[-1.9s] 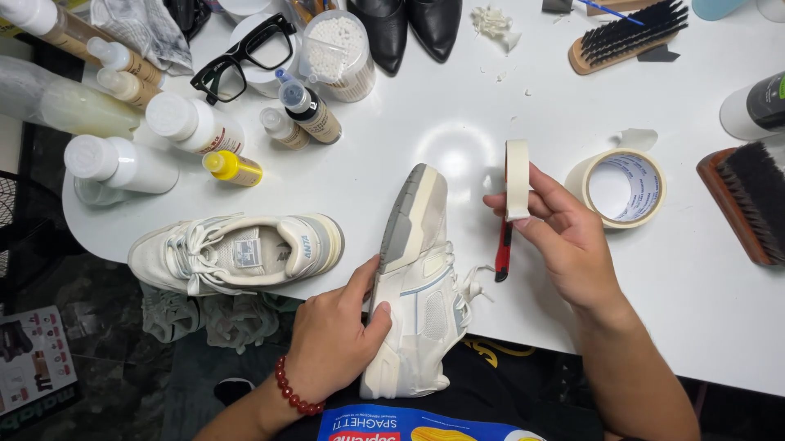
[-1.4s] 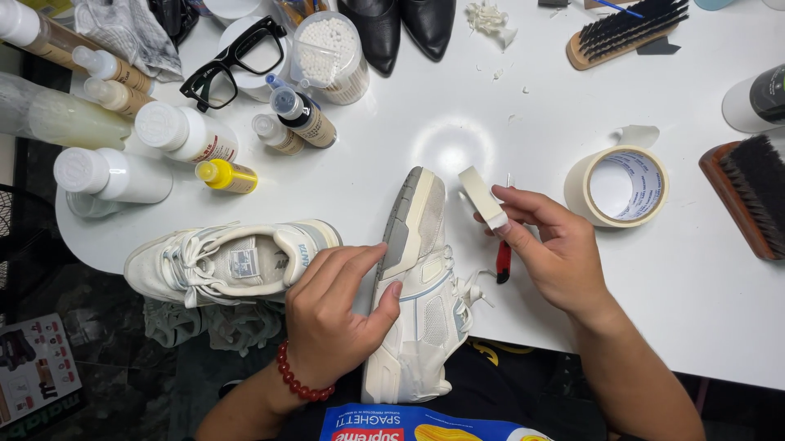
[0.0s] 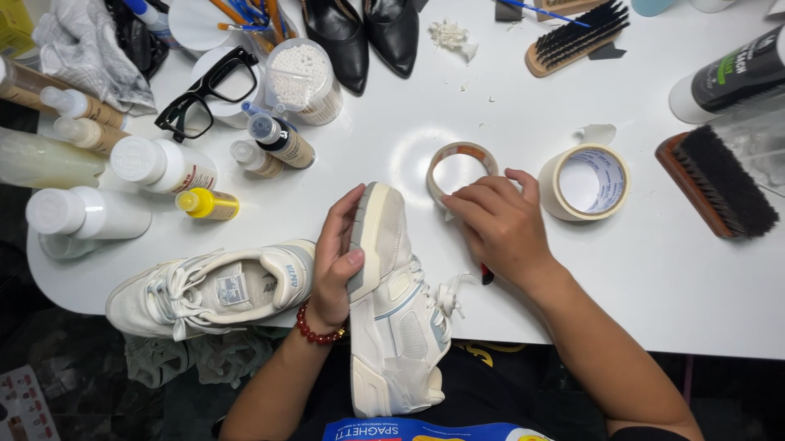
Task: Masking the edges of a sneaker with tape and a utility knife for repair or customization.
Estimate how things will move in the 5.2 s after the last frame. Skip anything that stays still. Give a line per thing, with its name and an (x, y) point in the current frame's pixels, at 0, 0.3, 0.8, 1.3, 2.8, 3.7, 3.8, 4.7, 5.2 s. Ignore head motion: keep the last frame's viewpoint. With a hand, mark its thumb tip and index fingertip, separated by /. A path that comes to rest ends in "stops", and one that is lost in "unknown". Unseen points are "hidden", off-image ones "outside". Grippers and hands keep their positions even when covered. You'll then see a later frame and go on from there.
white sneaker with grey sole: (392, 304) (379, 319) (377, 326) (383, 333) (410, 308) (419, 326) (419, 326) (417, 321) (418, 320)
narrow masking tape roll with orange core: (462, 175) (403, 178) (367, 192) stops
wide masking tape roll with blue-printed core: (585, 183) (585, 183) (585, 183) (585, 183) (504, 298) (483, 228) (479, 220) (458, 211) (455, 211)
left hand: (361, 257)/(366, 190) (333, 287)/(342, 206) (332, 295)/(341, 215) (345, 301)/(359, 221) (432, 326)/(423, 327) (408, 317)/(400, 317) (407, 315)/(401, 317) (409, 301)/(396, 315) (408, 298)/(392, 316)
right hand: (463, 213)/(452, 201) (409, 215)/(389, 204) (429, 235)/(413, 216) (560, 232)/(583, 200) (523, 288)/(534, 271) (486, 278)/(526, 217) (473, 269)/(523, 216) (446, 256)/(486, 215) (442, 255)/(467, 212)

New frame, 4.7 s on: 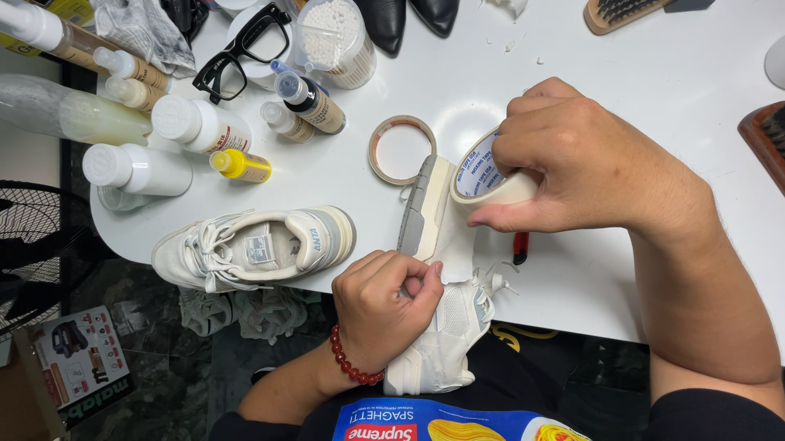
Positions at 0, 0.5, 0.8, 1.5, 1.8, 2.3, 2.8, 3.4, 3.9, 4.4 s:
wide masking tape roll with blue-printed core: (495, 174) (492, 173) (492, 173) (499, 174) (497, 174) (509, 176) (533, 184) (560, 173) (513, 194) (487, 185)
left hand: (437, 267)/(422, 279) (435, 263)/(417, 280) (434, 263)/(418, 280) (442, 267)/(427, 279) (440, 266)/(425, 278) (443, 270)/(428, 280) (445, 280)/(433, 282) (419, 226)/(413, 216) (461, 287)/(472, 259) (434, 296)/(443, 269)
right hand: (478, 223)/(530, 181) (474, 221)/(508, 176) (472, 218)/(507, 176) (477, 221)/(511, 177) (476, 223)/(510, 177) (489, 225)/(522, 175) (512, 238)/(563, 190) (540, 228)/(620, 187) (496, 255)/(555, 210) (467, 233)/(505, 186)

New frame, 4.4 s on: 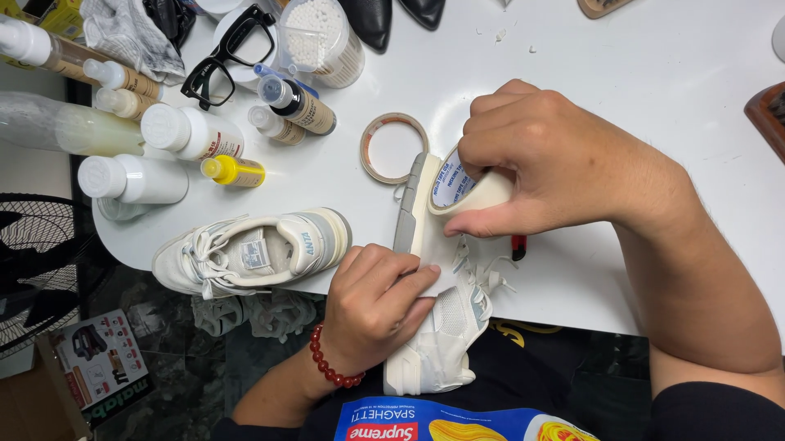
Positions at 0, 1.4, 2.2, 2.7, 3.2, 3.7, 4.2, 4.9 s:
white sneaker with grey sole: (439, 292) (442, 288) (438, 290) (441, 287) (440, 285) (439, 284) (434, 297) (399, 336)
wide masking tape roll with blue-printed core: (472, 183) (477, 172) (475, 172) (475, 169) (477, 170) (479, 169) (480, 192) (426, 218)
left hand: (428, 297)/(433, 269) (425, 269)/(429, 252) (427, 274)/(433, 246) (430, 274)/(432, 242) (422, 241)/(410, 230) (447, 248)/(409, 142) (448, 262)/(430, 150) (416, 296)/(401, 200)
right hand: (454, 233)/(491, 183) (460, 219)/(497, 171) (460, 219)/(490, 170) (459, 217)/(487, 169) (457, 219)/(488, 170) (461, 217)/(487, 170) (468, 249)/(503, 195) (415, 276)/(465, 225)

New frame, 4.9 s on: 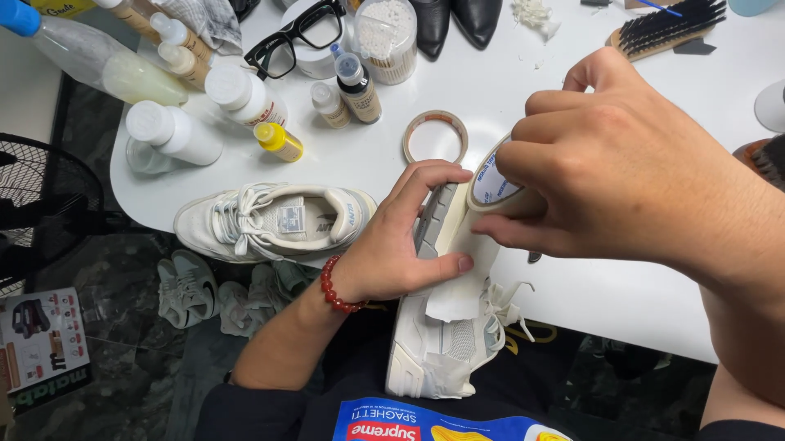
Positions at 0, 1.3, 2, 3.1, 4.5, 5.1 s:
white sneaker with grey sole: (444, 300) (441, 317) (444, 314) (454, 314) (464, 329) (470, 335)
wide masking tape roll with blue-printed core: (507, 181) (489, 176) (497, 177) (535, 186) (563, 216) (603, 219)
left hand: (464, 266)/(467, 176) (468, 250)/(463, 179) (458, 264)/(464, 183) (468, 268)/(473, 199) (456, 275)/(483, 208) (449, 284)/(493, 212)
right hand: (485, 233)/(543, 189) (471, 213)/(519, 165) (492, 217)/(534, 169) (517, 212)/(565, 184) (503, 230)/(555, 186) (521, 241)/(575, 212)

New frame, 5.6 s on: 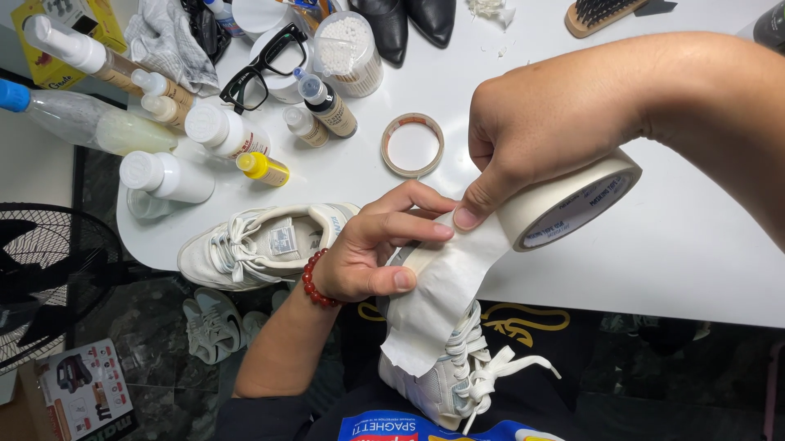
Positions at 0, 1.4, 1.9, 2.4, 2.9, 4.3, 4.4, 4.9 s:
white sneaker with grey sole: (434, 331) (443, 319) (441, 313) (444, 312) (438, 308) (415, 318) (415, 316) (401, 313)
wide masking tape roll with blue-printed core: (569, 198) (558, 244) (537, 264) (546, 275) (539, 279) (540, 348) (545, 348) (508, 352)
left hand: (407, 282)/(440, 234) (422, 229)/(460, 219) (402, 233)/(436, 232) (436, 256)/(460, 256) (407, 233)/(430, 243) (359, 272)/(371, 268) (376, 278)/(372, 264) (369, 263)/(360, 256)
right hand: (471, 221)/(531, 195) (476, 245)/(527, 239) (483, 238)/(518, 257) (474, 246)/(520, 265) (472, 236)/(505, 268) (532, 346)/(457, 284) (548, 337)/(454, 280) (509, 340)/(429, 289)

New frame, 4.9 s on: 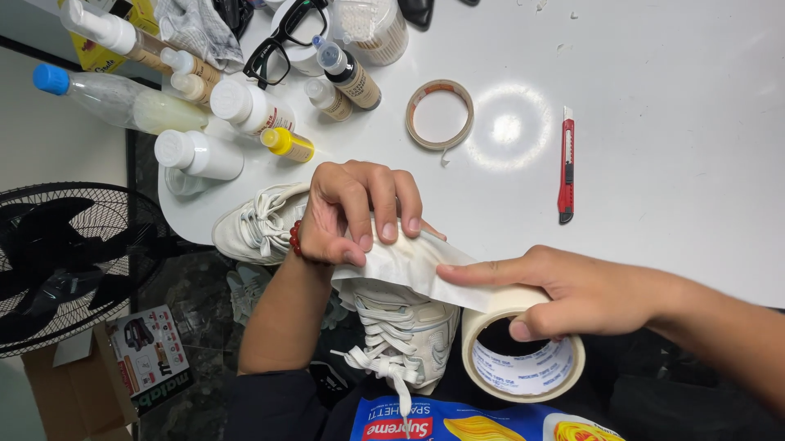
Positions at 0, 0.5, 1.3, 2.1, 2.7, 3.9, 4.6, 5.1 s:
white sneaker with grey sole: (401, 306) (398, 307) (364, 309) (367, 311) (466, 316) (481, 318) (479, 321) (485, 324)
wide masking tape roll with blue-printed core: (522, 347) (509, 342) (449, 359) (479, 337) (556, 333) (583, 356) (576, 358) (594, 372)
left hand: (366, 255)/(360, 246) (374, 281)/(414, 230) (381, 256)/(375, 228) (379, 262)/(369, 215) (446, 223)/(451, 198) (463, 286)/(468, 189) (475, 247)/(475, 198) (492, 266)/(476, 202)
right hand: (523, 334)/(441, 276) (519, 337)/(428, 252) (456, 379)/(414, 284) (479, 360)/(429, 282) (549, 370)/(499, 265) (583, 389)/(514, 284) (578, 391)/(506, 283) (570, 399)/(527, 310)

